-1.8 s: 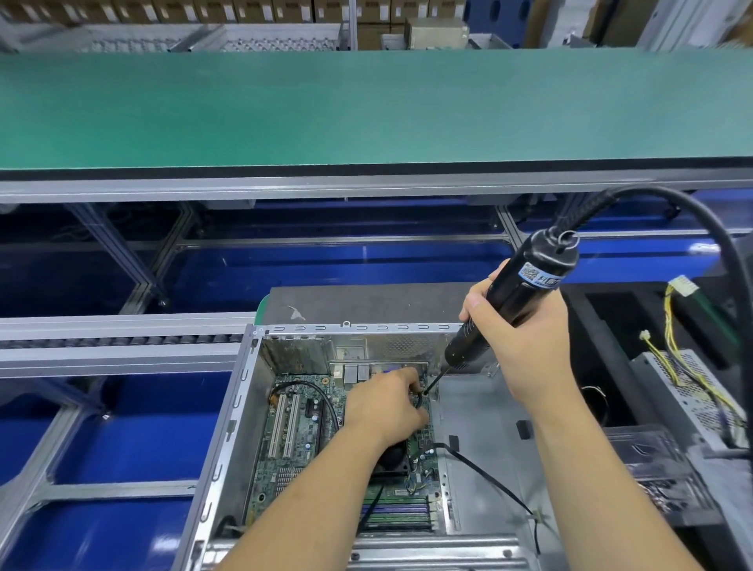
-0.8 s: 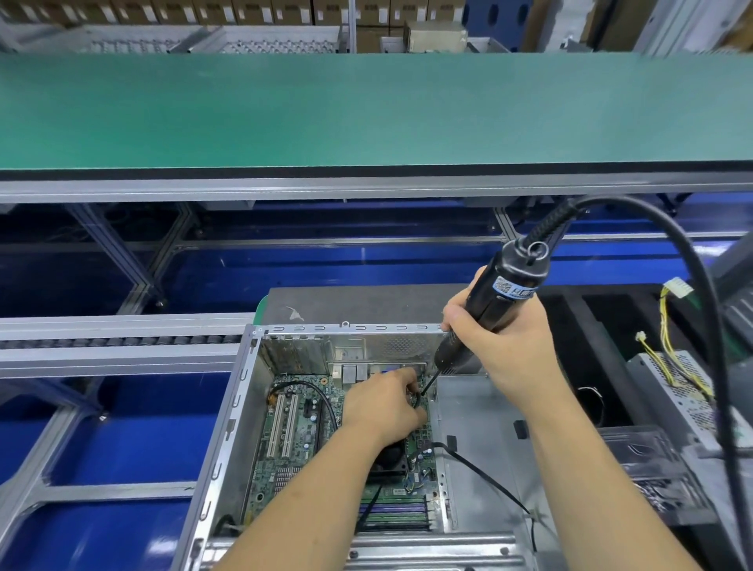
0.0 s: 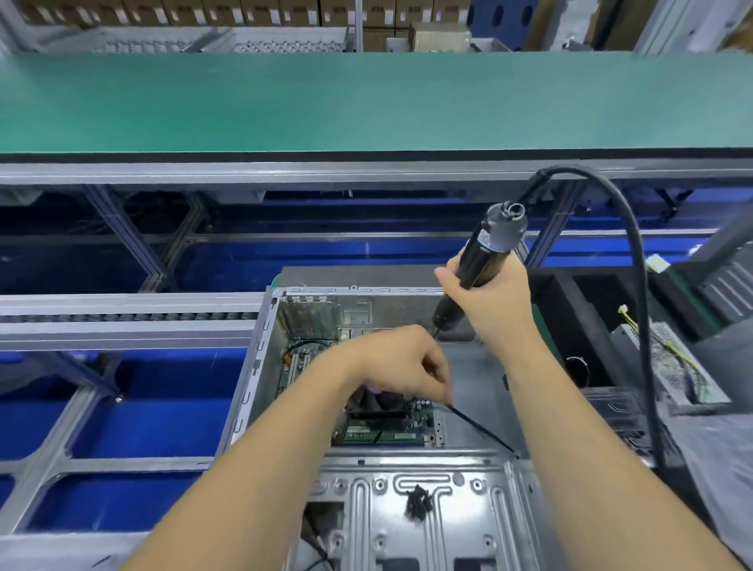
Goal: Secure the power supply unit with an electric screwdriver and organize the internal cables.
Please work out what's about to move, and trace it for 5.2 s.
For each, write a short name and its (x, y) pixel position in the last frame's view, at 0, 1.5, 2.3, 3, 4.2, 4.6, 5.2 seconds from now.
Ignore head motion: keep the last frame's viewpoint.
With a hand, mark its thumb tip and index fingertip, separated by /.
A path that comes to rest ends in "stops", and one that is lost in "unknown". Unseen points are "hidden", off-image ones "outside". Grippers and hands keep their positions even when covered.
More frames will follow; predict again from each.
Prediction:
black corded electric screwdriver: (479, 265) (575, 290) (452, 231) (451, 229) (379, 243) (372, 244) (358, 252)
left hand: (450, 400)/(443, 400) (400, 359)/(406, 363) (341, 338)/(342, 329) (339, 335)/(343, 327) (337, 336)/(338, 333) (329, 355)/(315, 344) (323, 372)/(315, 360)
right hand: (439, 276)/(457, 271) (506, 273)/(535, 280) (407, 227)/(436, 216) (407, 225)/(433, 216) (332, 253)/(347, 247) (328, 253)/(342, 241) (317, 263)/(333, 257)

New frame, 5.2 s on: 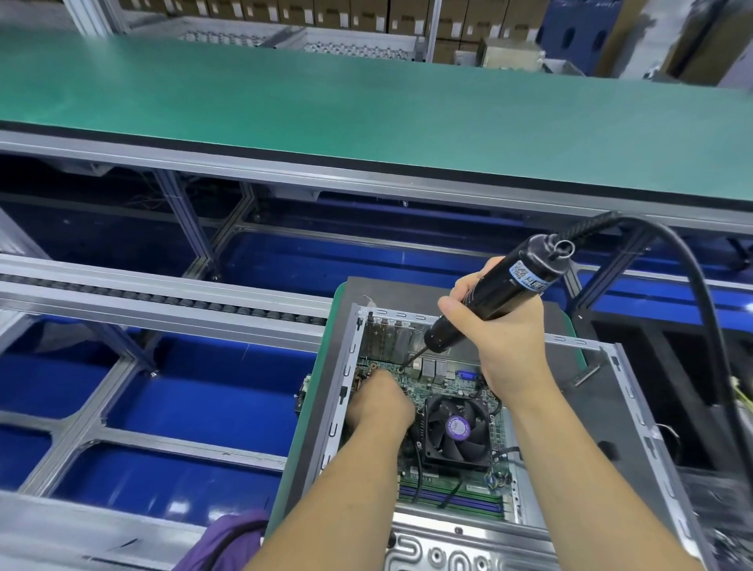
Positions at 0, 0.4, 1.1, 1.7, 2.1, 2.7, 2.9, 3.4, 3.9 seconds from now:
black corded electric screwdriver: (497, 294) (491, 295) (482, 298) (487, 297) (485, 296) (491, 293) (493, 292) (501, 291) (506, 290)
left hand: (393, 400)/(384, 386) (393, 401)/(389, 389) (395, 399)/(392, 391) (396, 398)/(393, 392) (397, 399)/(394, 395) (393, 385)/(392, 377) (391, 372)/(391, 372) (397, 370)/(397, 364) (395, 372)/(396, 363)
right hand: (443, 298)/(465, 295) (441, 298)/(460, 295) (435, 299)/(448, 297) (440, 297)/(456, 301) (438, 297)/(454, 297) (442, 293)/(459, 298) (443, 294)/(460, 301) (451, 292)/(467, 297) (456, 291)/(471, 293)

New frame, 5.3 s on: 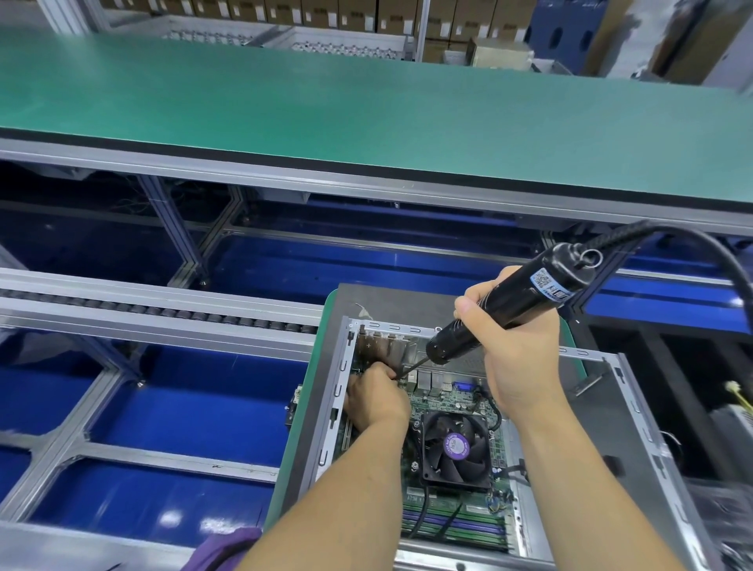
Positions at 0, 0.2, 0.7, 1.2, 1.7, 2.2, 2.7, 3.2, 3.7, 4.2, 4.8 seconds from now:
black corded electric screwdriver: (511, 304) (511, 305) (510, 305) (507, 305) (517, 303) (513, 307) (514, 306) (514, 308) (512, 308) (511, 308) (498, 313)
right hand: (458, 302)/(474, 299) (457, 304)/(471, 306) (457, 303)/(473, 302) (453, 304)/(467, 302) (460, 303)/(476, 302) (457, 307)/(473, 312) (456, 306)/(472, 311) (458, 306)/(473, 312) (457, 308)/(473, 312) (455, 308)/(471, 312) (446, 317)/(455, 325)

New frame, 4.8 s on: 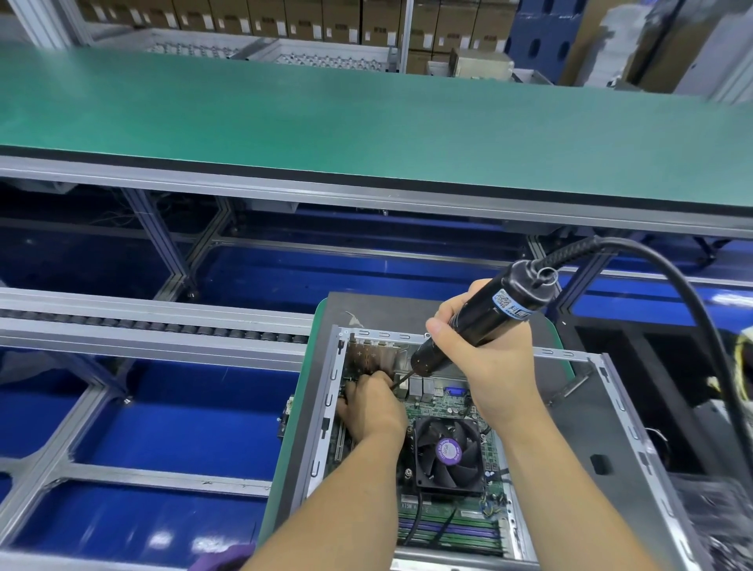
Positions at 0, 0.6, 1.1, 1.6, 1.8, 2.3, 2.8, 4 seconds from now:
black corded electric screwdriver: (484, 318) (482, 315) (472, 318) (461, 319) (459, 319) (447, 324) (515, 321) outside
left hand: (383, 400)/(389, 381) (382, 401)/(366, 384) (383, 405)/(367, 396) (381, 402)/(369, 395) (381, 403)/(370, 396) (381, 403)/(370, 396) (399, 391)/(385, 389) (572, 531)/(567, 540)
right hand: (433, 323)/(442, 331) (431, 320)/(442, 325) (425, 321)/(438, 329) (410, 328)/(432, 329) (409, 326)/(429, 333) (395, 334)/(417, 340) (454, 321)/(479, 325) (611, 232)/(726, 199)

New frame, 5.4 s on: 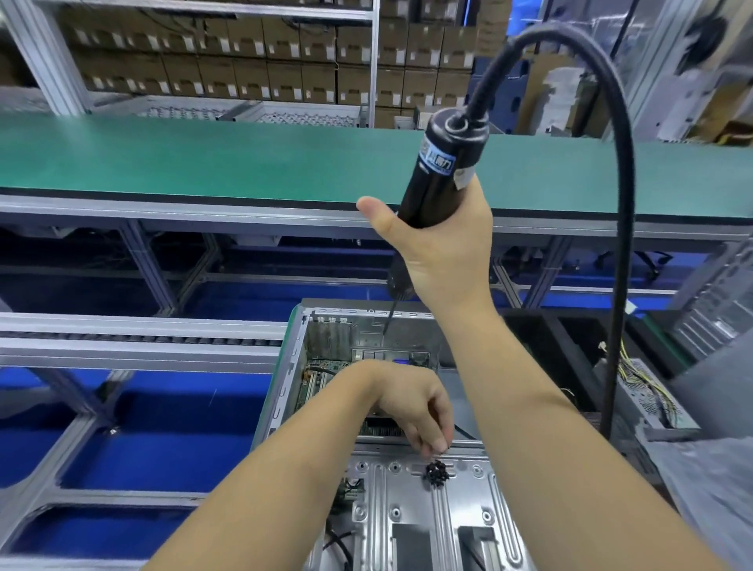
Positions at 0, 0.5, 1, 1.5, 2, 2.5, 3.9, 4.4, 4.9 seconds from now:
black corded electric screwdriver: (431, 194) (480, 235) (458, 240) (459, 244) (453, 245) (451, 245) (454, 240) (440, 241) (428, 238)
left hand: (437, 448)/(443, 447) (363, 368)/(363, 364) (357, 363)/(361, 356) (359, 365)/(362, 357) (359, 365)/(362, 359) (357, 365)/(360, 358) (362, 362)/(367, 356) (362, 365)/(364, 357) (346, 344)/(357, 344)
right hand: (363, 206)/(417, 192) (440, 210)/(473, 222) (429, 212)/(456, 229) (431, 221)/(457, 232) (424, 220)/(454, 229) (423, 220)/(450, 229) (428, 219)/(445, 226) (411, 225)/(424, 230) (397, 221)/(410, 226)

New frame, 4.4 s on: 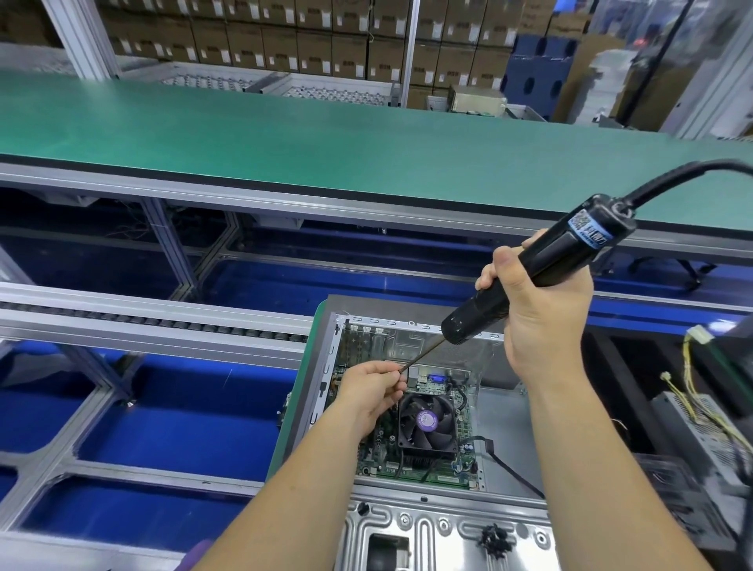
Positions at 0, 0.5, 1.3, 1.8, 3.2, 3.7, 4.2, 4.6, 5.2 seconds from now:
black corded electric screwdriver: (538, 268) (521, 263) (395, 281) (388, 284) (378, 291) (371, 291) (383, 293) (381, 294) (388, 288)
left hand: (397, 382)/(400, 374) (384, 361)/(396, 362) (335, 379)/(331, 347) (344, 379)/(332, 347) (334, 381)/(333, 348) stops
right hand: (502, 245)/(513, 250) (482, 238)/(494, 243) (354, 280)/(377, 283) (350, 283)/(371, 285) (343, 295)/(355, 300) (338, 303)/(350, 302) (342, 301)/(364, 303) (347, 302)/(358, 306) (345, 290)/(367, 295)

